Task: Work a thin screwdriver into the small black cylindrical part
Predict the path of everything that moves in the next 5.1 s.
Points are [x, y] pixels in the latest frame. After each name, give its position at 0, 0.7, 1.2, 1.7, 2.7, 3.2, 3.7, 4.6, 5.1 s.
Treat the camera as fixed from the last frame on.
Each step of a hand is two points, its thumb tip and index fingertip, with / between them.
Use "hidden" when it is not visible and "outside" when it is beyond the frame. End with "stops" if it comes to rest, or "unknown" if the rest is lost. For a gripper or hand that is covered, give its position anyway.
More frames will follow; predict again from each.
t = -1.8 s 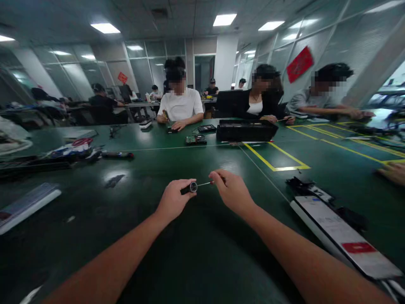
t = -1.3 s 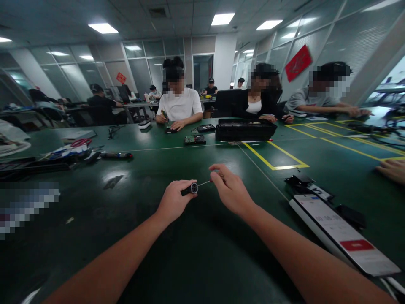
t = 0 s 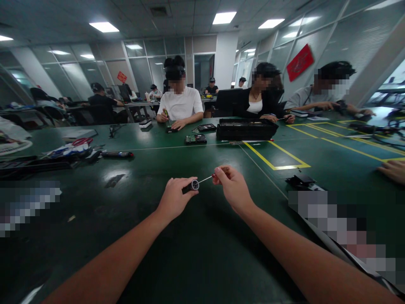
black cylindrical part with silver rim: [190, 187] [188, 187] [187, 187] [187, 186] [189, 187] [191, 185] [191, 187] [185, 177] [197, 189]
small round black cap: hidden hidden hidden hidden hidden hidden [196, 186] [205, 192] [205, 191]
left hand: [195, 190]/[198, 178] [193, 190]/[196, 179] [192, 190]/[195, 179] [192, 190]/[195, 180] [193, 191]/[196, 180] [193, 189]/[196, 177] [194, 191]/[198, 179] [191, 180]/[189, 171] [207, 191]/[207, 193]
right hand: [216, 167]/[214, 173] [210, 178]/[207, 178] [213, 171]/[208, 179] [213, 177]/[206, 173] [214, 174]/[210, 170] [224, 165]/[222, 171] [218, 167]/[215, 172] [218, 168]/[217, 166] [218, 169]/[216, 167]

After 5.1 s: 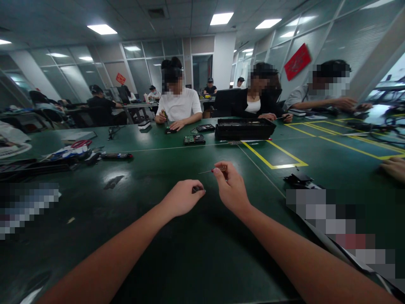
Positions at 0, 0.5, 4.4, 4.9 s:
thin screwdriver: [212, 171] [211, 172] [206, 177] [205, 177]
right hand: [216, 169]/[213, 167] [215, 170]/[212, 168] [210, 173]/[207, 173] [209, 173]/[207, 174]

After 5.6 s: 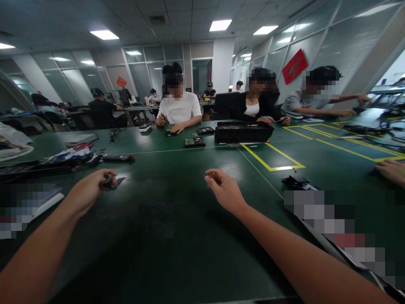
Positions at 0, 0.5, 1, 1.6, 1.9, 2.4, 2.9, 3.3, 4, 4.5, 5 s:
thin screwdriver: [206, 184] [206, 188] [209, 179] [204, 183] [205, 181] [206, 183] [205, 185] [208, 185] [212, 178] [213, 177] [209, 180]
black cylindrical part with silver rim: [108, 181] [190, 188] [188, 188] [187, 188] [186, 188] [188, 191] [188, 191] [189, 193] [190, 186] stops
left hand: [107, 179]/[115, 175] [193, 192]/[194, 186] [192, 192]/[195, 182] [192, 192]/[195, 182] [192, 193]/[194, 182] [193, 195]/[196, 185] [192, 195]/[196, 185] [194, 196]/[197, 186] [193, 189]/[196, 178] [198, 193]/[199, 181] [197, 194]/[197, 182]
right hand: [207, 178]/[204, 174] [204, 180]/[206, 186] [214, 172]/[211, 174] [205, 177]/[215, 186] [206, 181]/[204, 177] [210, 177]/[205, 174] [207, 179]/[204, 172] [211, 175]/[207, 175] [219, 166]/[217, 174] [218, 167]/[215, 173] [210, 172]/[213, 181]

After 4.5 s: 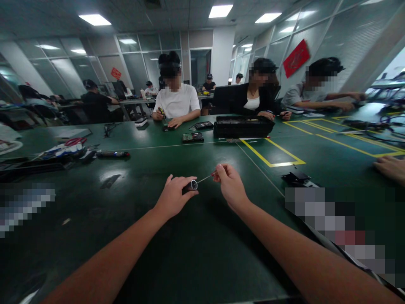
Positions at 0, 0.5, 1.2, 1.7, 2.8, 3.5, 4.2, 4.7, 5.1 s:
right hand: [216, 164]/[214, 170] [208, 170]/[211, 179] [210, 173]/[204, 167] [210, 172]/[210, 167] [209, 172]/[209, 173] [213, 171]/[208, 179] [221, 161]/[219, 167] [208, 168]/[219, 178] [208, 175]/[204, 169]

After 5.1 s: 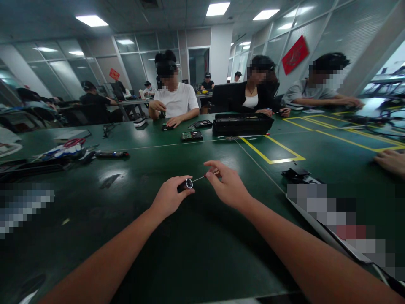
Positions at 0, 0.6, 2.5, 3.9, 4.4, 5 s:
thin screwdriver: [206, 176] [206, 176] hidden [208, 176] [216, 171] [216, 162]
small round black cap: hidden hidden hidden hidden [196, 184] [217, 202]
left hand: [193, 190]/[193, 178] [193, 192]/[194, 180] [198, 193]/[199, 180] [192, 190]/[194, 179] [197, 188]/[198, 177] [192, 180]/[194, 174]

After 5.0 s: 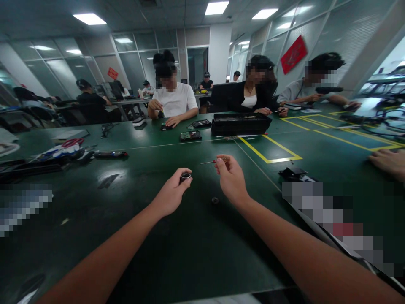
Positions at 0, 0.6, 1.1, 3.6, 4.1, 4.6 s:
thin screwdriver: [215, 161] [213, 162] [213, 163] [207, 169] [207, 168] [210, 171]
black cylindrical part with silver rim: [185, 177] [210, 192] hidden hidden hidden [67, 190]
left hand: [190, 179]/[192, 173] [219, 205]/[217, 197] [213, 205]/[212, 201] unknown
right hand: [218, 158]/[216, 158] [218, 159]/[214, 159] [216, 160]/[213, 160] [210, 163]/[207, 165] stops

